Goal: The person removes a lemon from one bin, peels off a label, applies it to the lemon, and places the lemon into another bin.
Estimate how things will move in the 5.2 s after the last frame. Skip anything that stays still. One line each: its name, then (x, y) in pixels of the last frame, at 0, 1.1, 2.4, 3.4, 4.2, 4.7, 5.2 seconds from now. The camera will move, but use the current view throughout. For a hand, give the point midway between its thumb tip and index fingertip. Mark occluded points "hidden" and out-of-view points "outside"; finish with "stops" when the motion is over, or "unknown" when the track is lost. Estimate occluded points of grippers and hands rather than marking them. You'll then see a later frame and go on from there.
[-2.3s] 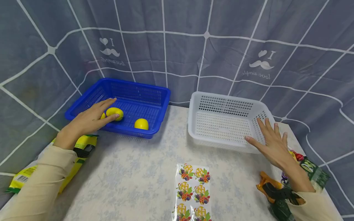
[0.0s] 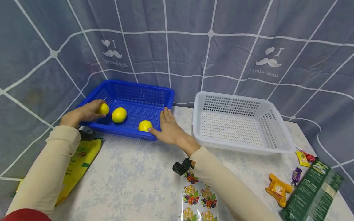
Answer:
yellow lemon: (102, 109) (155, 110) (178, 141) (185, 152) (183, 156) (182, 158) (179, 168)
colorful fruit sticker: (191, 177) (191, 177) (191, 177) (191, 177) (195, 172) (192, 169) (190, 169)
colorful fruit sticker: (209, 180) (209, 180) (209, 180) (209, 180) (211, 176) (211, 171) (210, 171)
left hand: (103, 110) (154, 108) (173, 137) (178, 149) (177, 153) (178, 155) (183, 149)
right hand: (154, 119) (166, 114) (180, 138) (190, 153) (204, 178) (202, 174) (200, 174)

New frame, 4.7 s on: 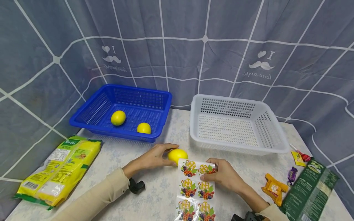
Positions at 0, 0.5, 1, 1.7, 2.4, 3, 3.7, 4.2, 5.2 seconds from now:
yellow lemon: (178, 157) (174, 164) (174, 164) (174, 164) (174, 164) (174, 164) (174, 163) (179, 160) (180, 160)
sheet of fruit stickers: (196, 190) (195, 190) (193, 193) (193, 193) (187, 206) (187, 209) stops
colorful fruit sticker: (189, 168) (187, 168) (185, 170) (185, 171) (185, 161) (183, 160) (181, 158) (186, 155) (186, 156)
colorful fruit sticker: (207, 170) (206, 170) (205, 171) (205, 172) (198, 187) (198, 193) stops
left hand: (176, 155) (180, 149) (187, 163) (186, 165) (181, 156) (180, 155) (177, 152) (180, 149) (182, 149)
right hand: (198, 173) (197, 173) (197, 175) (196, 176) (190, 191) (194, 178) (173, 163) (178, 158) (176, 158)

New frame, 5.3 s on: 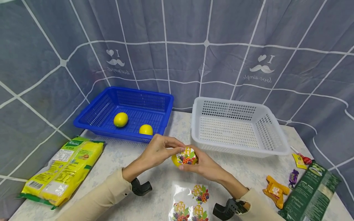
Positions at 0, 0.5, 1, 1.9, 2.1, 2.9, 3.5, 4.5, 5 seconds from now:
yellow lemon: (183, 159) (187, 159) (188, 162) (189, 158) (189, 158) (189, 147) (210, 132) (211, 138) (208, 138)
colorful fruit sticker: (187, 157) (190, 157) (191, 159) (191, 154) (191, 154) (189, 143) (212, 129) (216, 138) (211, 138)
left hand: (183, 150) (186, 150) (187, 155) (190, 154) (190, 153) (189, 143) (212, 130) (215, 139) (210, 130)
right hand: (178, 159) (180, 155) (182, 155) (186, 153) (188, 153) (265, 134) (282, 137) stops

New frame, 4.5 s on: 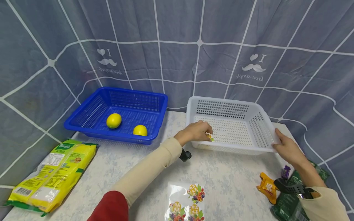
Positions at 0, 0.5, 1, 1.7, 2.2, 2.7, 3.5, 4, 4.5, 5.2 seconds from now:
yellow lemon: (114, 121) (114, 121) (114, 121) (114, 119) (115, 117) (114, 115) (111, 110) (137, 112) (164, 121) (179, 125)
left hand: (210, 138) (204, 130) (160, 112) (114, 119) (114, 117) (112, 114) (109, 108) (135, 111) (161, 119) (175, 123)
right hand: (273, 135) (272, 134) (230, 118) (161, 121) (155, 123) (155, 123) (156, 125) (161, 127) (174, 123) (183, 125)

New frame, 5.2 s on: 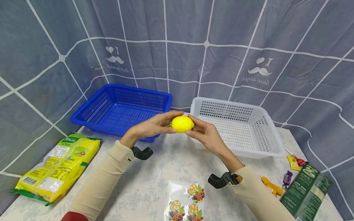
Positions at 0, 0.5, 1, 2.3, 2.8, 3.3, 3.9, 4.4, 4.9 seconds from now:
yellow lemon: (183, 124) (185, 137) (183, 153) (183, 160) (182, 166) stops
sheet of fruit stickers: (185, 209) (185, 209) (185, 209) (185, 208) (185, 204) (184, 198) (183, 179) (180, 175) (180, 183)
colorful fruit sticker: (196, 193) (196, 193) (196, 193) (196, 192) (196, 187) (193, 179) (196, 165) (195, 159) (195, 160)
left hand: (178, 122) (180, 136) (177, 152) (178, 158) (177, 160) (181, 156) (186, 159) (189, 153) (189, 154)
right hand: (186, 124) (188, 137) (186, 153) (193, 181) (197, 189) (196, 182) (200, 169) (196, 164) (195, 176)

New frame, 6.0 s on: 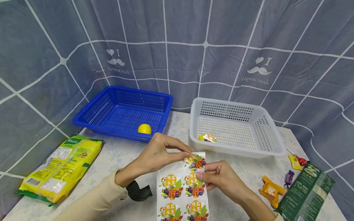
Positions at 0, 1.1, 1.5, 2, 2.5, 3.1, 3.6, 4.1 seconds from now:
sheet of fruit stickers: (182, 187) (181, 204) stops
colorful fruit sticker: (195, 162) (190, 150) (189, 152) (188, 153) (187, 160) (184, 162) (184, 163) (187, 163)
left hand: (189, 156) (183, 147) (182, 149) (182, 150) (182, 154) (182, 155) (184, 155) (186, 155)
right hand: (197, 179) (192, 197) (200, 192) (182, 169) (179, 167) (179, 164) stops

